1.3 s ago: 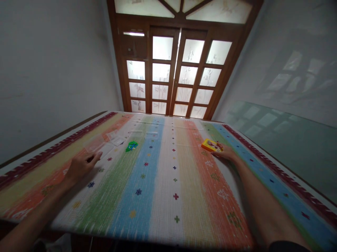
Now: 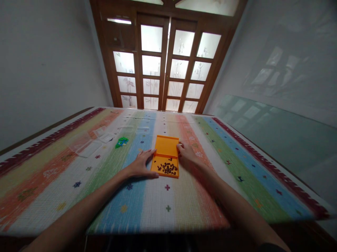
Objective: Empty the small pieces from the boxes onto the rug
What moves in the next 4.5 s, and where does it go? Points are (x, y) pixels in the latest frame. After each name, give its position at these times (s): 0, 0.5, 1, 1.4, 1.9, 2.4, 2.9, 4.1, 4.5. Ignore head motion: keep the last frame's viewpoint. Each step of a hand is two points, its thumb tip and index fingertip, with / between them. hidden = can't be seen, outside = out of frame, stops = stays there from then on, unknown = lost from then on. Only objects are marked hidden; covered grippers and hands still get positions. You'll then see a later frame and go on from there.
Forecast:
yellow-orange hinged plastic box: (166, 156) (165, 155) (160, 151) (155, 151) (153, 148) (120, 136) (106, 128) (118, 128) (119, 129)
bunch of small dark brown pieces: (167, 168) (167, 168) (164, 166) (161, 165) (152, 165) (130, 148) (115, 139) (121, 140) (123, 142)
left hand: (157, 177)/(157, 151) (157, 177)/(157, 148) (155, 175)/(154, 146) (151, 172)/(151, 146) (150, 169)/(147, 144) (123, 156)/(112, 135) (114, 148)/(101, 130) (115, 146)/(111, 133) (114, 146)/(113, 134)
right hand: (176, 145)/(173, 147) (179, 144)/(176, 147) (153, 169)/(150, 166) (170, 163)/(163, 162) (153, 169)/(148, 163) (164, 165)/(161, 162) (168, 164)/(165, 162) stops

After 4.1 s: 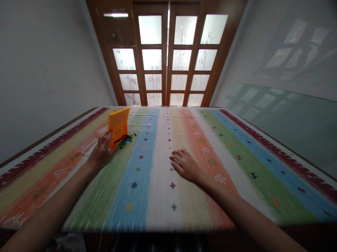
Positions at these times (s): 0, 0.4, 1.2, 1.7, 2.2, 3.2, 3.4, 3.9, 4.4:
yellow-orange hinged plastic box: (119, 127) (120, 127) (122, 130) (91, 149) (41, 180) (68, 161) stops
bunch of small dark brown pieces: (124, 139) (126, 140) (126, 140) (126, 140) (126, 140) (126, 140) (126, 140) (126, 140) (131, 136)
left hand: (119, 145)/(113, 132) (117, 145)/(115, 133) (114, 145)/(120, 137) unknown

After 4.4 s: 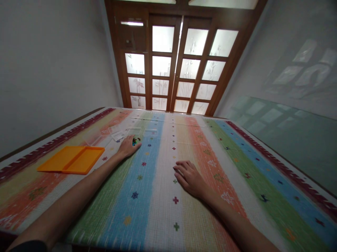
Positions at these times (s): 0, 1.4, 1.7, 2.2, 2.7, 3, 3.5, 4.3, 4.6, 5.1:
left hand: (140, 143)/(137, 137) (139, 142)/(138, 141) (137, 140)/(136, 139) (133, 136)/(133, 137) (140, 143)/(139, 142) (138, 142)/(138, 142) (140, 144)/(139, 138) (127, 129)/(132, 134) (111, 125)/(121, 133) (142, 140)/(145, 140)

